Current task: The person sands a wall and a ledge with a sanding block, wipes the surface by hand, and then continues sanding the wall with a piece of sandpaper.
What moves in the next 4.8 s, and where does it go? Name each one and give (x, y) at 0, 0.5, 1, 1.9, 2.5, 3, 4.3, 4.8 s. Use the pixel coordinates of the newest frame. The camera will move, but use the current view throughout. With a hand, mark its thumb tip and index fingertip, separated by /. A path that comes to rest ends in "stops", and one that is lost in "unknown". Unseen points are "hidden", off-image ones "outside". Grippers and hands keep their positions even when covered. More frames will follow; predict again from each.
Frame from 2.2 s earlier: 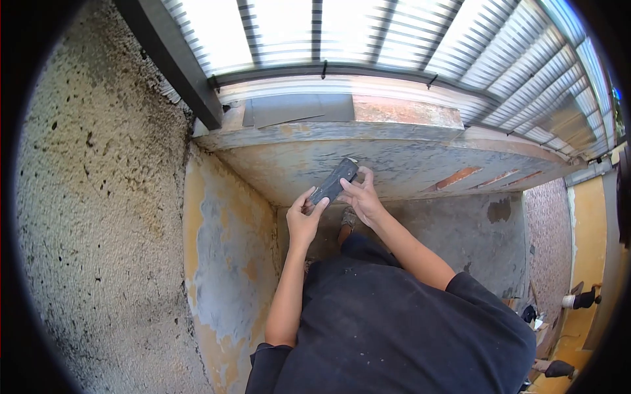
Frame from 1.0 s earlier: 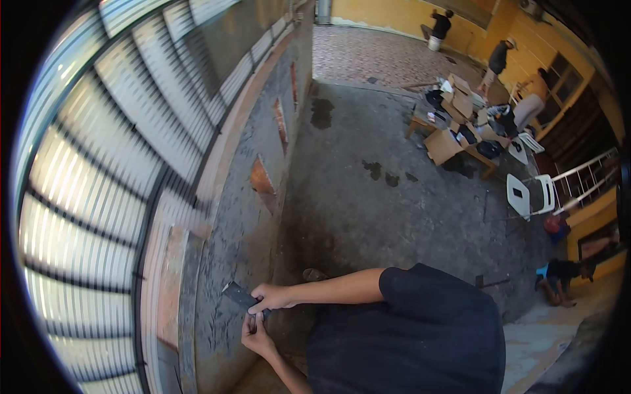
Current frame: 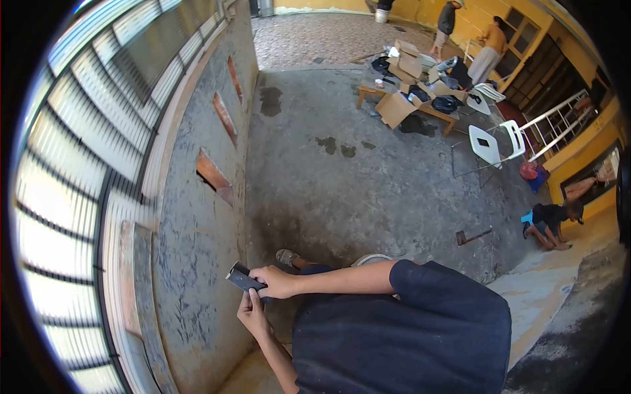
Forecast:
dark gray sanding block: (251, 284) (246, 310) (240, 313) (198, 302) (170, 335) (173, 353) (174, 353) (169, 314)
left hand: (251, 290)/(254, 284) (245, 315)/(249, 312) (238, 318)/(242, 315) (156, 381)/(155, 383) (150, 376)/(146, 377) stops
right hand: (255, 293)/(253, 283) (253, 319)/(246, 302) (226, 306)/(235, 305) (185, 296)/(193, 285) (160, 328)/(168, 320) (165, 345)/(169, 334) (166, 346)/(171, 338) (160, 307)/(171, 297)

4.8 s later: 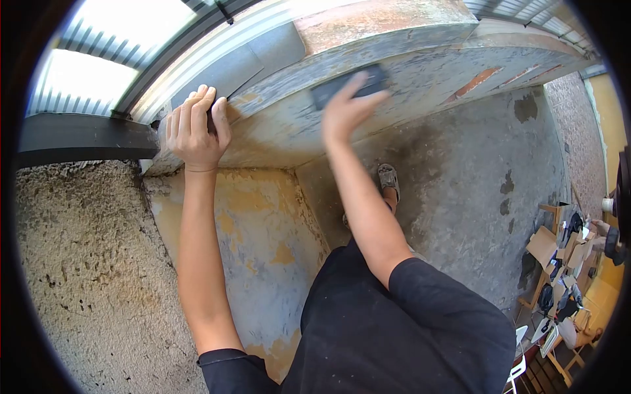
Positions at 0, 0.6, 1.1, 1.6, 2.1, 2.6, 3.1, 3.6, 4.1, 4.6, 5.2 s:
dark gray sanding block: (349, 88) (264, 123) (264, 126) (303, 106) (348, 87) (323, 96) (274, 120) (269, 125) (305, 106) (299, 149) (320, 169)
left hand: (218, 93)/(213, 90) (215, 93)/(212, 90) (216, 94)/(211, 91) (218, 94)/(212, 91) (216, 95)/(211, 90) (218, 103)/(211, 89) (221, 102)/(214, 90) (216, 105)/(211, 91) (215, 106)/(209, 93) (216, 109)/(204, 96) (297, 177)/(281, 164)
right hand: (362, 74)/(374, 84) (266, 110)/(291, 105) (271, 107)/(290, 104) (311, 90)/(324, 94) (346, 76)/(359, 85) (335, 80)/(346, 86) (274, 106)/(293, 104) (268, 111)/(286, 106) (317, 91)/(340, 91) (303, 129)/(308, 129) (341, 168)/(332, 145)

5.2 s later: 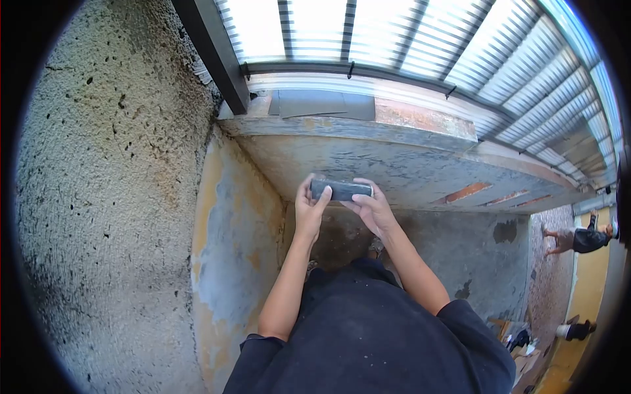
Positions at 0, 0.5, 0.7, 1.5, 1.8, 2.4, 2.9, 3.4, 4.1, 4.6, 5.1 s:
dark gray sanding block: (341, 191) (353, 183) (346, 181) (308, 149) (344, 150) (342, 148) (324, 149) (326, 147) (301, 147) (300, 146) (297, 151)
left hand: (326, 188)/(316, 177) (342, 172)/(337, 171) (333, 165)/(333, 167) (286, 142)/(286, 150) (326, 140)/(323, 150) (322, 138)/(321, 147) (303, 138)/(301, 147) (305, 137)/(306, 146) (282, 137)/(283, 146) (281, 137)/(281, 145) (277, 140)/(278, 149)
right hand: (356, 195)/(355, 181) (366, 181)/(359, 179) (360, 177)/(356, 178) (358, 155)/(357, 140) (376, 139)/(371, 128) (361, 142)/(351, 133) (360, 131)/(346, 115) (362, 124)/(350, 105) (362, 128)/(347, 105) (361, 125)/(348, 101) (359, 132)/(348, 97)

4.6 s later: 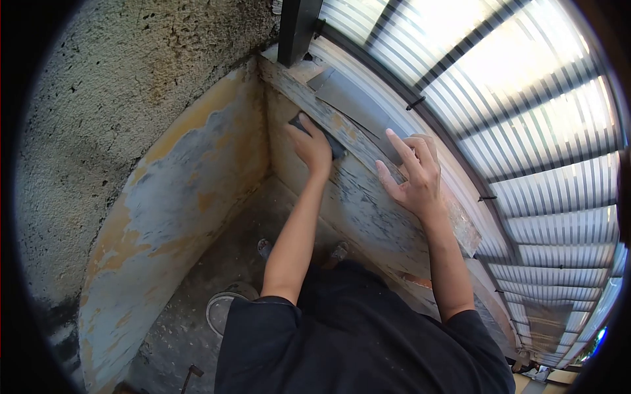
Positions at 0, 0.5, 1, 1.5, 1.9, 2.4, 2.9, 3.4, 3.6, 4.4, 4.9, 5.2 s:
dark gray sanding block: (315, 136) (310, 138) (311, 137) (300, 134) (331, 152) (337, 156) (343, 164) (344, 163) (304, 127) (355, 173) (356, 171) (349, 165)
left hand: (305, 113)/(300, 122) (299, 114)/(294, 123) (302, 116)/(298, 124) (288, 112)/(286, 120) (319, 130)/(313, 136) (324, 134)/(319, 139) (334, 140)/(323, 141) (332, 140)/(323, 143) (291, 106)/(288, 116) (344, 150)/(338, 154) (343, 147)/(335, 150) (338, 143)/(333, 147)
right hand: (384, 162)/(391, 130) (377, 167)/(394, 127) (552, 293)/(568, 299) (363, 160)/(368, 129) (367, 156)/(374, 123) (372, 152)/(381, 121) (377, 150)/(385, 122) (376, 147)/(386, 122) stops

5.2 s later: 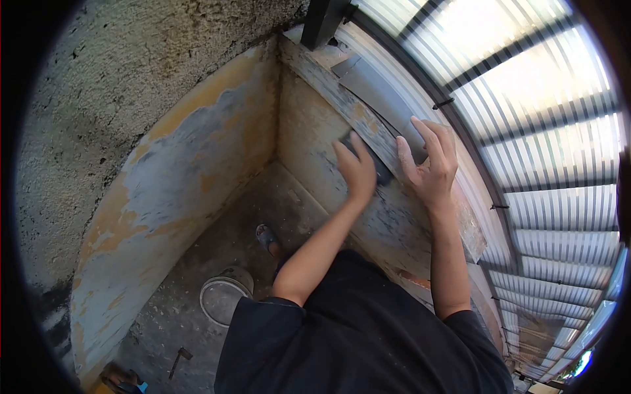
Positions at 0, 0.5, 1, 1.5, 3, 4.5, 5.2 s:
dark gray sanding block: (365, 159) (372, 164) (369, 166) (372, 174) (372, 168) (332, 121) (305, 89)
left hand: (356, 134)/(349, 138) (359, 140)/(353, 143) (363, 144)/(355, 151) (364, 152)/(357, 157) (358, 144)/(353, 148) (312, 96)/(309, 101) (285, 70)/(283, 76)
right hand: (402, 142)/(415, 120) (403, 140)/(414, 120) (396, 141)/(401, 120) (384, 154)/(374, 145) (391, 147)/(377, 136) stops

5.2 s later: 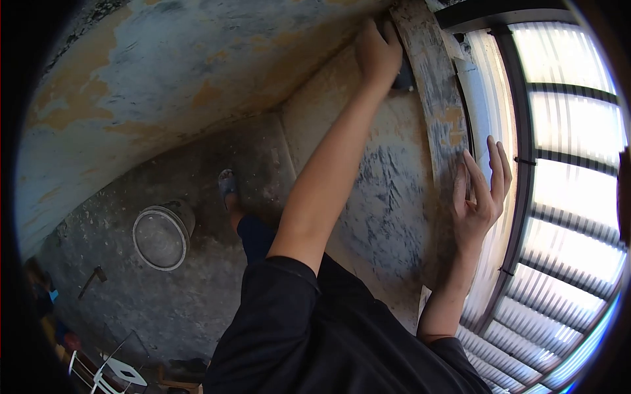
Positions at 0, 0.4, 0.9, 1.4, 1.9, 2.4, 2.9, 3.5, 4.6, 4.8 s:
dark gray sanding block: (394, 56) (398, 70) (408, 100) (412, 120) (411, 151) (420, 158) (411, 140) (410, 161) (410, 134) (390, 70)
left hand: (391, 25)/(380, 29) (393, 33)/(383, 39) (406, 66)/(394, 69) (410, 85)/(399, 87) (412, 119)/(403, 124) (420, 118)/(410, 117) (412, 110)/(402, 113) (412, 132)/(402, 135) (412, 101)/(400, 103) (390, 43)/(380, 49)
right hand: (466, 170)/(466, 155) (467, 168)/(467, 151) (460, 166)/(459, 148) (459, 131)/(472, 102) (466, 144)/(471, 120) (462, 140)/(471, 116) (459, 143)/(469, 116) (461, 143)/(469, 116) stops

